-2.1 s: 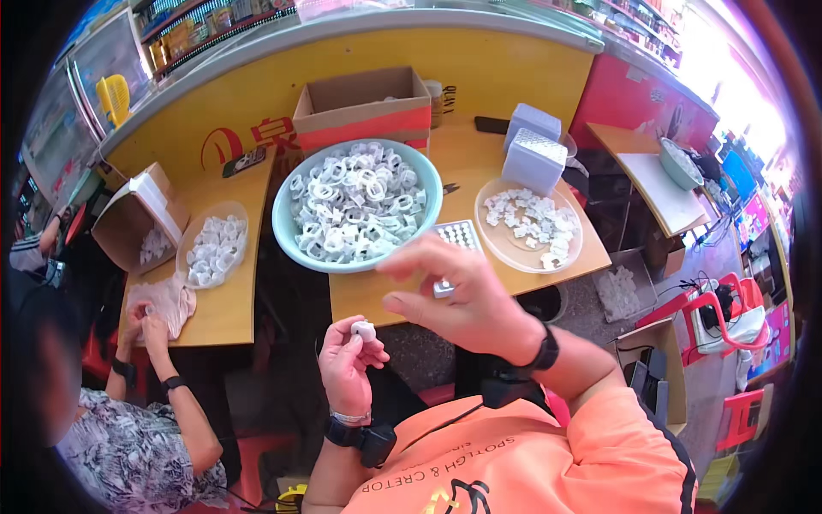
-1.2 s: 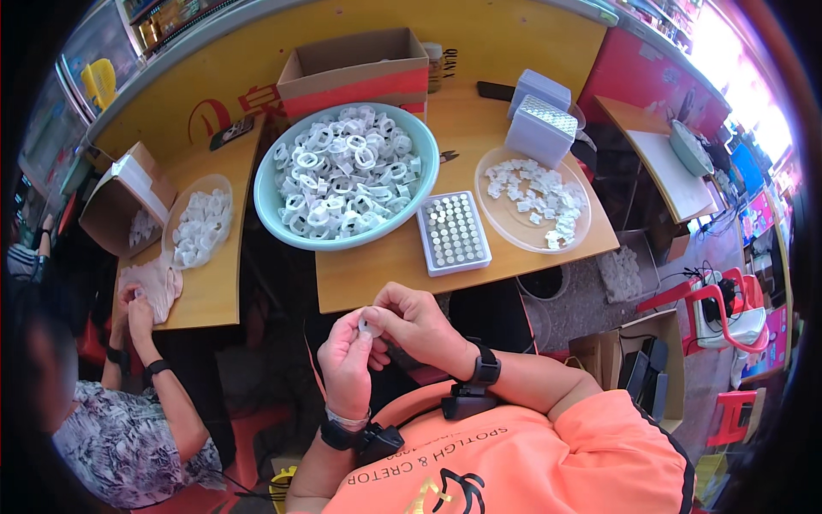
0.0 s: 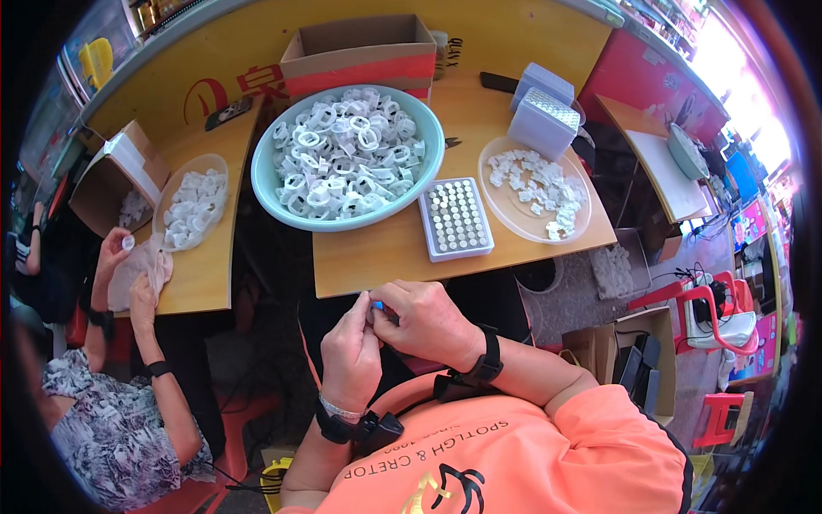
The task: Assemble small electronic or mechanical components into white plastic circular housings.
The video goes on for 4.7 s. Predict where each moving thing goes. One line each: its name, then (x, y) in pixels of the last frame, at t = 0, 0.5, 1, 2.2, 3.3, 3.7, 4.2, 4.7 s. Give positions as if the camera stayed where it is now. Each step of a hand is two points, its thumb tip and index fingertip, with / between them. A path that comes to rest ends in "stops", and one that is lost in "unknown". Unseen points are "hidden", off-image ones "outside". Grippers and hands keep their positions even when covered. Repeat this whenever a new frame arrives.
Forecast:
left hand: (361, 320)/(366, 288) (357, 302)/(362, 298) (347, 317)/(352, 310) (370, 325)/(371, 303) (376, 320)/(381, 310) (375, 316)/(380, 307) (375, 308)/(377, 304) (371, 309)/(374, 303)
right hand: (378, 308)/(382, 298) (373, 312)/(363, 296) (359, 323)/(351, 314) (373, 311)/(374, 304) (373, 305)/(385, 300) (376, 303)/(383, 299) stops

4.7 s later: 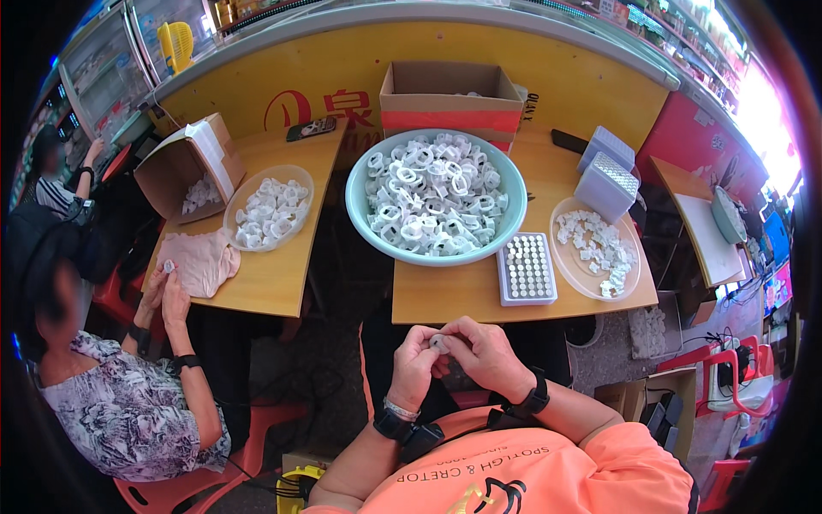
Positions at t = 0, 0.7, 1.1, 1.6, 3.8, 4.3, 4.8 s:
white round plastic housing: (439, 343) (443, 340) (450, 341) (520, 85) hidden hidden hidden
white round plastic housing: hidden hidden hidden hidden hidden (461, 303) (442, 335)
left hand: (438, 340)/(441, 335) (439, 344)/(444, 333) (444, 346)/(447, 332) (408, 338)/(414, 323) (394, 326)/(400, 314) (415, 326)/(431, 315) (427, 334)/(445, 317)
right hand: (447, 339)/(448, 332) (445, 342)/(449, 331) (461, 335)/(459, 329) (529, 81)/(529, 80) (479, 209)/(476, 209) (484, 318)/(480, 306) (462, 353)/(466, 324)

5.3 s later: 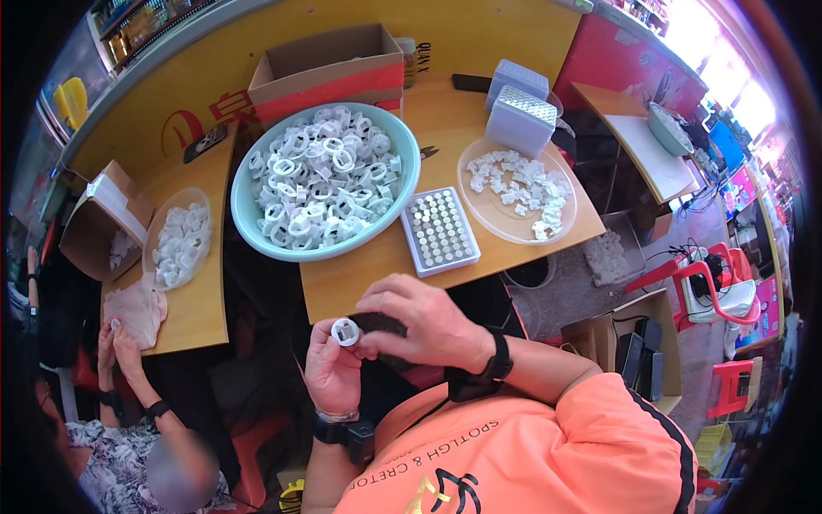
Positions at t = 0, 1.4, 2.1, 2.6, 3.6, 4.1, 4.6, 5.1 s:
white round plastic housing: (345, 332) (347, 331) (365, 335) (373, 338) (363, 336) (358, 334) stops
left hand: (325, 335)/(337, 321) (331, 336)/(342, 321) (351, 337)/(358, 322) (364, 341)/(372, 332) unknown
right hand: (371, 335)/(366, 307) (441, 222)/(442, 221) (380, 338)/(382, 329) (388, 344)/(386, 335) (449, 226)/(447, 223) (435, 234)/(435, 230) (423, 248)/(425, 243) (370, 336)/(370, 329)

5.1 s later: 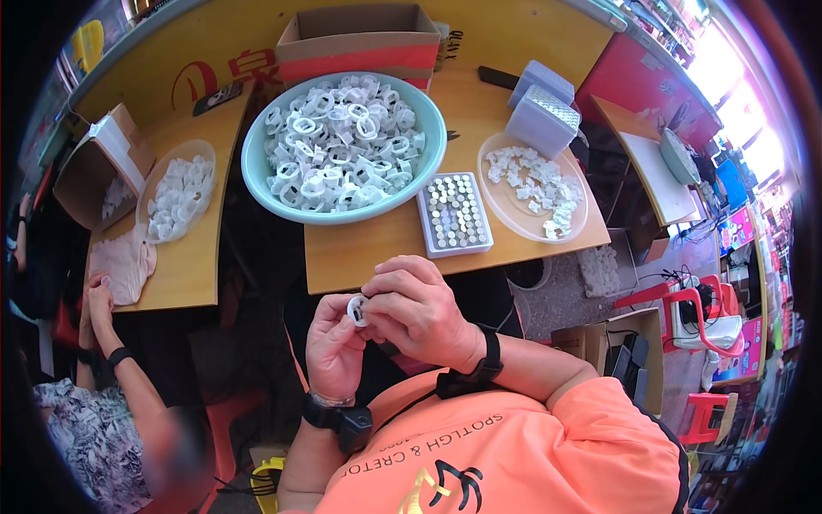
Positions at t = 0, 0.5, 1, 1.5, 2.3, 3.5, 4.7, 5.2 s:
white round plastic housing: (357, 310) (367, 311) (372, 315) (370, 312) (358, 296) (317, 281) (348, 298) (345, 301)
small white plastic cover: hidden hidden hidden hidden hidden hidden (421, 261) (377, 295)
left hand: (341, 310)/(352, 298) (358, 315)/(366, 298) (359, 315)/(373, 303) (361, 314)/(370, 302) (350, 295)/(358, 284) (299, 281)/(312, 270) (327, 297)/(345, 281) (320, 300)/(345, 284)
right hand: (374, 312)/(376, 305) (377, 312)/(383, 303) (378, 309)/(385, 306) (375, 303)/(381, 299) (361, 292)/(368, 283) (500, 175)/(499, 174) (427, 254)/(422, 247) (386, 292)/(378, 286)

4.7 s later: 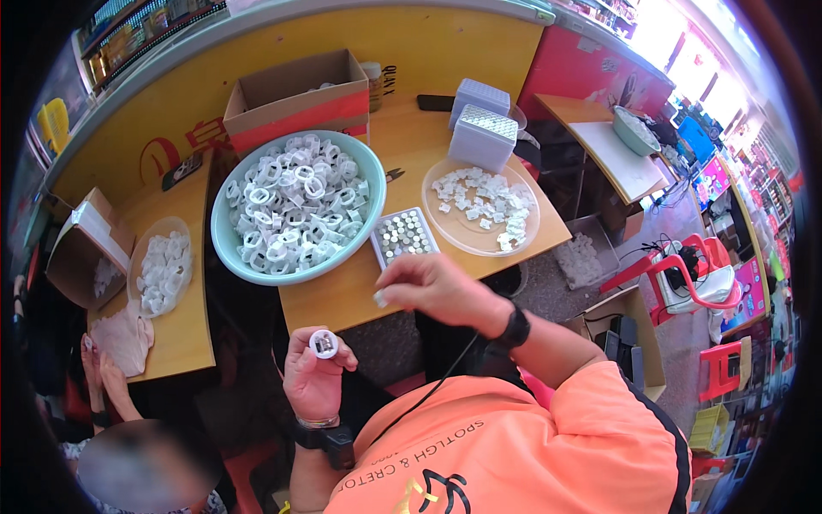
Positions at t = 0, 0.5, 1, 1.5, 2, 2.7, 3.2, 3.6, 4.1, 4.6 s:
white round plastic housing: (324, 343) (321, 346) (321, 343) (317, 338) (341, 336) (343, 338) (346, 337) (351, 331) (350, 337) (345, 336)
small white plastic cover: (380, 299) (348, 336) (349, 345) (349, 323) (344, 335) hidden hidden hidden hidden hidden
left hand: (305, 345)/(319, 329) (299, 349)/(318, 331) (297, 346)/(319, 329) (296, 340)/(316, 325) (323, 336)/(337, 326) (326, 336)/(339, 328) (333, 336)/(345, 325) (346, 338)/(346, 312) (350, 341)/(354, 318) (343, 340)/(346, 319)
right hand: (384, 292)/(380, 286) (355, 333)/(348, 328) (355, 349)/(349, 340) (353, 321)/(355, 318) (350, 328)/(352, 324) (351, 331)/(355, 326) (351, 338)/(359, 329) (353, 330)/(361, 320) (355, 336)/(361, 328) (351, 335)/(355, 328)

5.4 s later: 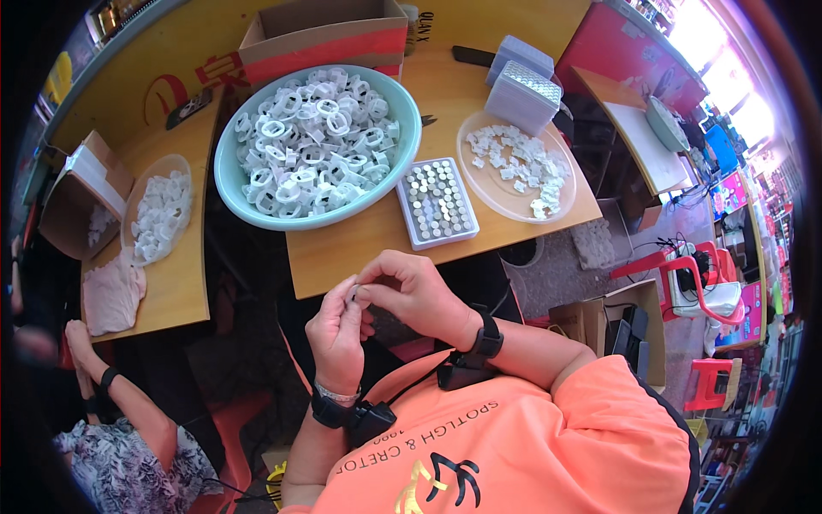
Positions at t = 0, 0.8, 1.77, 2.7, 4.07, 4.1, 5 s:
left hand: (355, 299)/(359, 277) (355, 294)/(356, 276) (358, 304)/(356, 273) (356, 299)/(360, 278) (351, 304)/(358, 275) (349, 305)/(354, 272) (332, 298)/(334, 272)
right hand: (364, 291)/(365, 281) (360, 291)/(366, 286) (365, 286)/(365, 282) (369, 294)/(366, 283) (364, 276)/(373, 276) (366, 271)/(373, 273) (309, 97)/(312, 94)

